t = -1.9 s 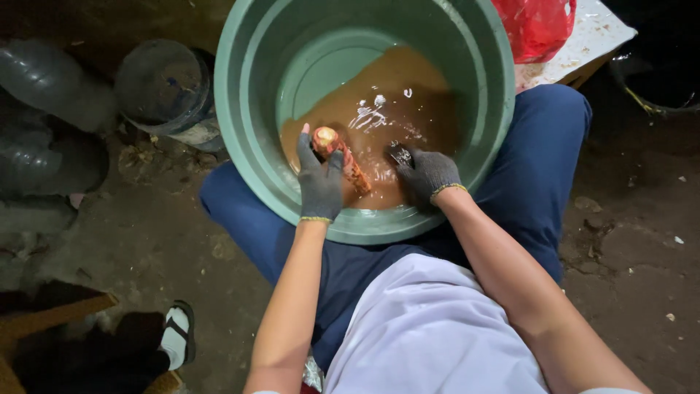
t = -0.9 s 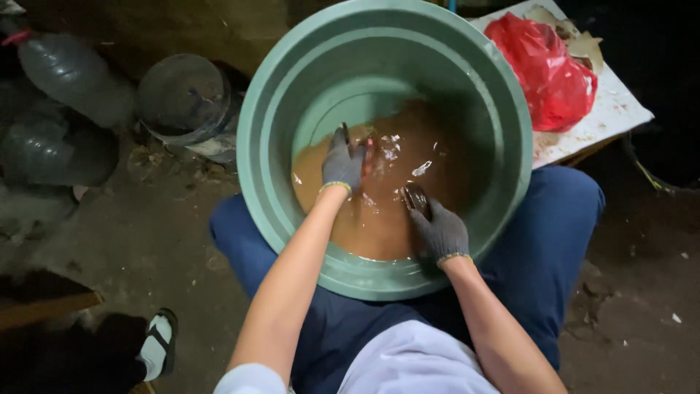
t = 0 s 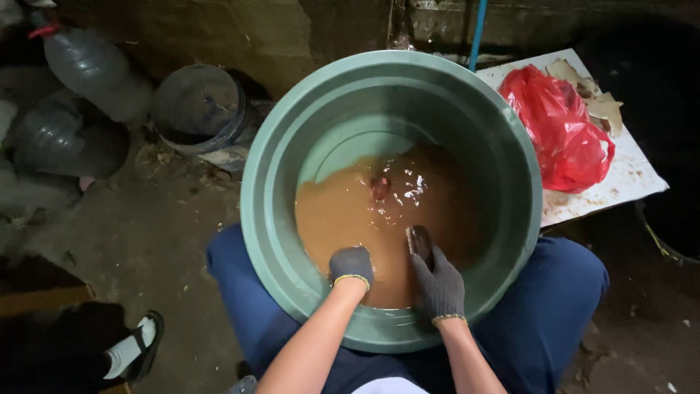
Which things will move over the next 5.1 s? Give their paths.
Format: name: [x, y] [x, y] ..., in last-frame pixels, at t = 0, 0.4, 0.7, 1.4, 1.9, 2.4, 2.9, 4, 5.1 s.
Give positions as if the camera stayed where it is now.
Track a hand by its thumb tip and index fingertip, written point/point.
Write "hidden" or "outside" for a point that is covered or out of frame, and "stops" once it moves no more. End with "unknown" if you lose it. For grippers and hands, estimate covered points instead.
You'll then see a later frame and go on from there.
orange-red tapered root vegetable: [378, 197] [375, 201] [360, 191] [359, 197] [355, 188] [376, 199] [365, 186] [369, 194] [374, 191]
dark scrub brush: [419, 245] [426, 237] [422, 226] [403, 219] [418, 199] [431, 203] [415, 168] [411, 179] [398, 186]
left hand: [362, 264]/[362, 268] [373, 242]/[358, 243] [350, 225]/[341, 209] [340, 198]/[332, 188] [328, 191]/[317, 191] [355, 224]/[341, 217] [361, 216]/[337, 221] [354, 222]/[345, 206] [359, 220]/[347, 209]
right hand: [409, 251]/[428, 246] [422, 251]/[434, 229] [422, 240]/[428, 228] [407, 228]/[408, 214] [403, 207]/[412, 201] [403, 206]/[429, 215] [414, 171]/[425, 168] [390, 180]/[408, 170] [394, 206]/[402, 191]

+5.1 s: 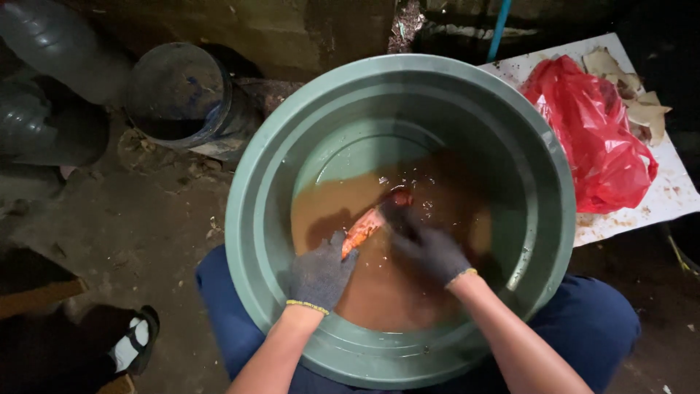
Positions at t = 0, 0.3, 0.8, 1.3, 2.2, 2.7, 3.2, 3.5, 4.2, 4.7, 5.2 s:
orange-red tapered root vegetable: [372, 221] [369, 220] [369, 220] [373, 219] [370, 222] [374, 224] [376, 228] [381, 238] [385, 232] [382, 241] [382, 231]
dark scrub brush: [397, 218] [410, 208] [418, 207] [421, 208] [406, 212] [395, 225] [406, 213] [395, 236] [431, 208] [409, 224] [436, 204]
left hand: [352, 252]/[341, 238] [351, 251]/[341, 236] [346, 249]/[334, 236] [351, 246]/[338, 227] [353, 247]/[340, 235] [352, 256]/[341, 241] [362, 256]/[351, 239] [367, 260]/[351, 251] [368, 262]/[346, 259] [368, 265]/[348, 258] [366, 255]/[344, 252]
right hand: [391, 241]/[401, 221] [408, 219]/[425, 197] [400, 212]/[423, 202] [401, 211]/[424, 204] [378, 224]/[399, 198] [391, 243]/[399, 215] [394, 233]/[406, 214] [396, 253]/[399, 227] [396, 241]/[405, 227] [383, 239]/[394, 223] [407, 221]/[427, 213]

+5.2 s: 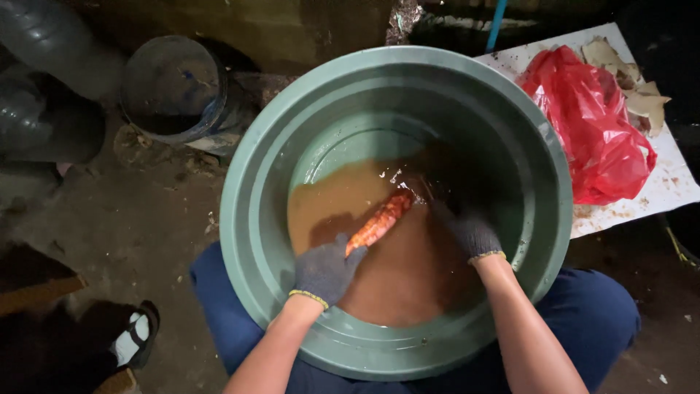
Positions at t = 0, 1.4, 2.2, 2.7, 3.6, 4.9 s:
orange-red tapered root vegetable: [380, 223] [368, 218] [369, 214] [370, 215] [375, 226] [378, 223]
dark scrub brush: [433, 196] [390, 220] [398, 207] [387, 226] [387, 228] [385, 239]
left hand: [363, 248]/[341, 244] [355, 241]/[344, 254] [352, 239]/[343, 253] [356, 241]/[341, 254] [363, 251]/[345, 248] [365, 252]/[344, 245]
right hand: [404, 213]/[425, 205] [376, 237]/[393, 218] [372, 225]/[396, 203] [383, 243]/[394, 225] [388, 251]/[395, 226] [383, 257]/[385, 231]

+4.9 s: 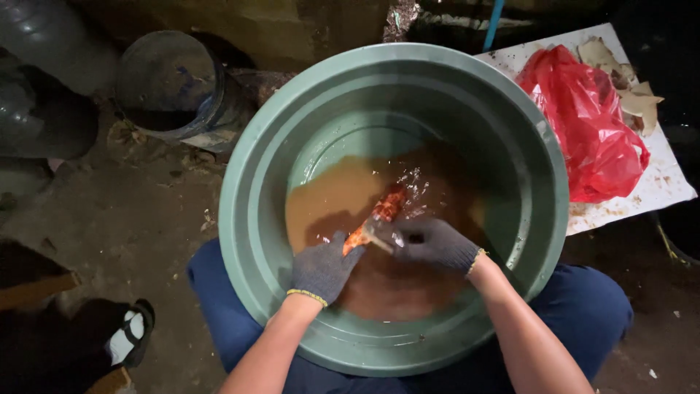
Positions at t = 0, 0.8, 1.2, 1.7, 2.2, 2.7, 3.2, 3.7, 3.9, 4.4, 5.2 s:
orange-red tapered root vegetable: [376, 220] [373, 223] [372, 217] [369, 214] [363, 210] [365, 213] [365, 211] [370, 212] [367, 220] [375, 219] [362, 222]
dark scrub brush: [383, 235] [402, 201] [397, 232] [390, 240] [383, 244] [374, 249] [365, 253] [412, 220] [398, 207] [363, 233] [374, 213]
left hand: [363, 248]/[342, 242] [361, 248]/[342, 241] [359, 245]/[336, 246] [353, 238]/[336, 240] [348, 231]/[333, 237] [350, 233]/[333, 238] [349, 234]/[334, 236] [355, 235]/[335, 240] [359, 240]/[338, 244] [362, 247]/[343, 239] [359, 239]/[352, 220]
right hand: [381, 254]/[383, 228] [387, 207]/[408, 197] [400, 238]/[404, 224] [381, 251]/[382, 237] [361, 268]/[358, 258] [345, 282]/[351, 275] [355, 256]/[362, 250] [405, 222]/[416, 215] [410, 207]/[409, 194] [368, 256]/[362, 214] [381, 241]/[384, 201]

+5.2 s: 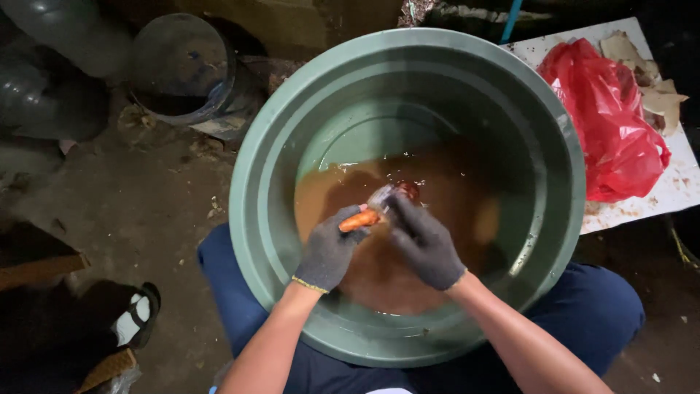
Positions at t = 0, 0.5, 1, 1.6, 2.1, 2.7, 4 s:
dark scrub brush: [387, 204] [402, 194] [372, 213] [382, 218] [402, 203] [422, 181] [387, 212]
left hand: [370, 229]/[364, 210] [376, 235]/[371, 218] [364, 229]/[360, 216] [372, 231]/[358, 215] [367, 223]/[353, 209] [364, 218]/[355, 204] [361, 221]/[349, 215]
right hand: [393, 232]/[398, 192] [392, 209]/[404, 175] [380, 233]/[379, 196] [386, 241]/[386, 204] [403, 220]/[409, 189] [412, 174]/[416, 172] [387, 234]/[387, 202]

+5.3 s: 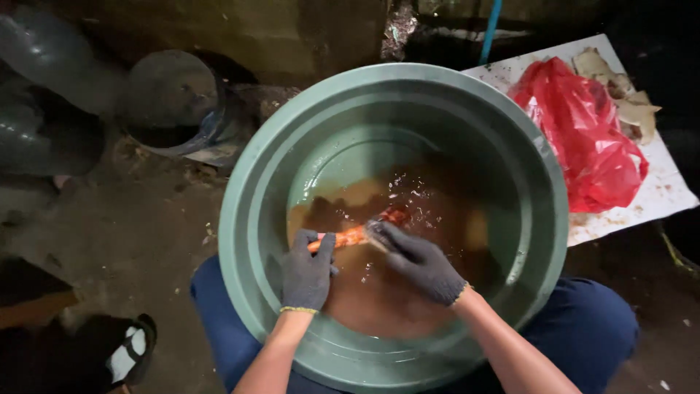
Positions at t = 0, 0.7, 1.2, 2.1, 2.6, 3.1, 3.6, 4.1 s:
dark scrub brush: [383, 238] [402, 216] [394, 219] [384, 231] [369, 248] [381, 240] [379, 243] [386, 236]
right hand: [375, 256]/[375, 225] [390, 222]/[395, 219] [377, 225]/[385, 215] [388, 244]/[388, 219] [377, 265]/[370, 232] [385, 257]/[380, 227] [383, 261]/[378, 230] [389, 246]/[387, 219]

